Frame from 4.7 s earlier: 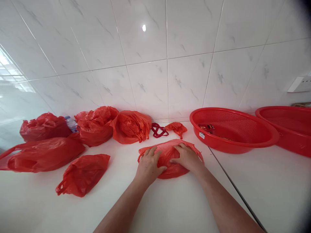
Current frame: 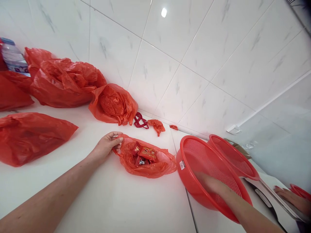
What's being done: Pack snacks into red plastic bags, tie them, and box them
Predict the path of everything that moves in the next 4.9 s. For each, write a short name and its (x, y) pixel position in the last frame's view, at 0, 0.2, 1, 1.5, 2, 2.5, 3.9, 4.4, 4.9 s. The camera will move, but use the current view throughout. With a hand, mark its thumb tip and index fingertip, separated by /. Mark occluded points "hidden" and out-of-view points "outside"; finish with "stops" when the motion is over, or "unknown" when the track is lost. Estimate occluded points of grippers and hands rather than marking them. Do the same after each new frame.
red plastic bag: (147, 159) (147, 159) (144, 160) (149, 153) (149, 152) (147, 150) (148, 162) (148, 164) (150, 163)
left hand: (124, 139)/(122, 135) (124, 139)/(122, 135) (124, 138)/(122, 135) (125, 129)/(122, 119) (123, 136)/(118, 121) (117, 145)/(110, 130) (142, 135)/(139, 138) (144, 142)/(143, 134) (146, 143)/(149, 140)

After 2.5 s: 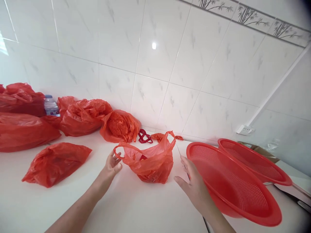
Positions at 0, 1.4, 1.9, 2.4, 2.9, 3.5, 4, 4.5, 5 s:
red plastic bag: (150, 162) (153, 174) (153, 177) (154, 175) (154, 176) (156, 176) (156, 172) (151, 175) (109, 168)
left hand: (122, 160)/(117, 148) (145, 148)/(142, 152) (148, 155)/(146, 148) (149, 156)/(152, 153) (150, 157)/(149, 159) (151, 158)/(151, 160) (140, 169)/(139, 173) (148, 188)/(140, 157) (104, 161)/(104, 160)
right hand: (178, 175)/(182, 157) (158, 147)/(152, 147) (154, 150)/(153, 153) (162, 148)/(154, 151) (156, 157)/(153, 152) (161, 150)/(158, 150) (167, 153)/(165, 152) (158, 155)/(155, 161) (152, 159)/(151, 162)

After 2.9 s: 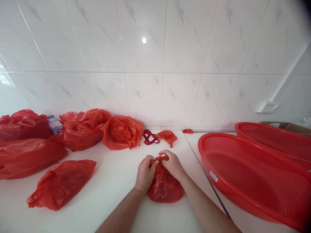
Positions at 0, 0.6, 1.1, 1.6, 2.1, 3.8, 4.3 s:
red plastic bag: (164, 183) (165, 183) (165, 178) (161, 182) (110, 184) hidden hidden
left hand: (156, 161)/(155, 164) (157, 163)/(157, 165) (144, 179)/(144, 185) (159, 198)/(145, 163) (102, 178)/(104, 176) outside (150, 175)/(149, 163)
right hand: (163, 160)/(159, 155) (168, 151)/(164, 151) (176, 153)/(174, 152) (164, 157)/(163, 164) (159, 162)/(159, 165) (158, 167)/(157, 167) (167, 149)/(167, 141)

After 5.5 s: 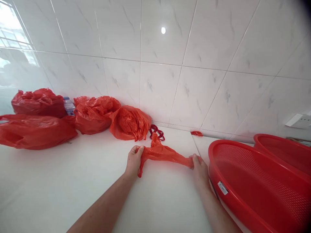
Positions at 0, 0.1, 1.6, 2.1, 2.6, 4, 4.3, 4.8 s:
red plastic bag: (163, 153) (162, 153) (167, 166) (159, 176) (159, 182) (156, 178) (156, 177) (158, 176)
red plastic colander basket: (284, 152) (284, 152) (284, 152) (284, 152) (284, 152) (250, 168) (279, 200) (293, 227)
handful of red and white snack packets: hidden hidden hidden hidden (230, 160) (230, 160) (230, 160) (269, 216)
left hand: (143, 147)/(142, 153) (144, 147)/(141, 154) (145, 149)/(146, 153) (162, 185)/(161, 186) (151, 179)/(153, 174) (133, 150)/(134, 152) (133, 151)/(133, 154) (136, 158)/(134, 155)

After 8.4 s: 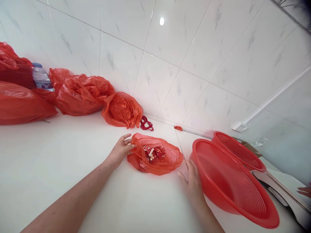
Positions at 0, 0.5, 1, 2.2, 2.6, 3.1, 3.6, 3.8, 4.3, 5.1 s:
red plastic bag: (155, 155) (153, 153) (153, 153) (166, 151) (165, 154) (160, 153) (159, 156) (159, 158) stops
left hand: (136, 144)/(133, 135) (131, 149)/(132, 133) (128, 136)/(126, 128) (133, 131)/(130, 115) (163, 146)/(162, 138) (151, 136)/(155, 139) (157, 143)/(158, 142) (158, 144)/(157, 139) (157, 140)/(157, 144) (159, 142)/(155, 146)
right hand: (181, 171)/(187, 159) (179, 151)/(181, 147) (177, 154)/(178, 155) (203, 146)/(206, 138) (178, 140)/(174, 135) (170, 136)/(168, 138) (158, 140)/(153, 137) (159, 138)/(156, 140) (161, 140)/(158, 142) (158, 144)/(157, 146)

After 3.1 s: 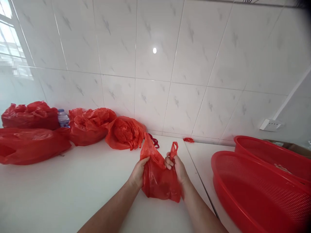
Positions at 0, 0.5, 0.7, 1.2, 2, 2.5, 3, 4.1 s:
red plastic bag: (160, 177) (159, 182) (160, 184) (161, 185) (160, 187) (160, 188) (158, 190) (157, 166)
left hand: (151, 157)/(156, 159) (159, 164)/(160, 163) (160, 165)/(160, 158) (157, 161)/(159, 165) (160, 162)/(157, 168) (157, 164)/(154, 167) (154, 165)/(152, 168) (144, 156)/(143, 159)
right hand: (172, 154)/(169, 156) (158, 160)/(154, 158) (160, 158)/(158, 161) (162, 160)/(160, 162) (161, 165)/(161, 167) (161, 168)/(162, 166) (158, 175)/(157, 163) (181, 158)/(182, 157)

